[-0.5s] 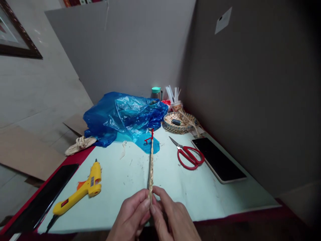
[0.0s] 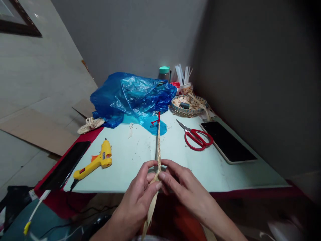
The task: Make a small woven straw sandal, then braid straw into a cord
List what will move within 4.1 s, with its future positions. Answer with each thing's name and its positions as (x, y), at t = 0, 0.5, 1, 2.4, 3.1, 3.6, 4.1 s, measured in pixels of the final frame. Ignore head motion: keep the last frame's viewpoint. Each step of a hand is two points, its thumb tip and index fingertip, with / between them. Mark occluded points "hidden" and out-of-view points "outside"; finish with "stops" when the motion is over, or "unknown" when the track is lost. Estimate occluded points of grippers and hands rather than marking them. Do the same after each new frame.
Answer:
left hand: (162, 178)/(160, 163) (150, 185)/(150, 202) (168, 207)/(174, 207) (164, 176)/(163, 185) (163, 173)/(163, 181) (163, 172)/(162, 179) (166, 174)/(166, 181)
right hand: (160, 172)/(154, 167) (160, 173)/(162, 185) (161, 174)/(160, 186) (180, 183)/(171, 182) (166, 203)/(157, 208) (174, 192)/(163, 198) (167, 211)/(154, 223)

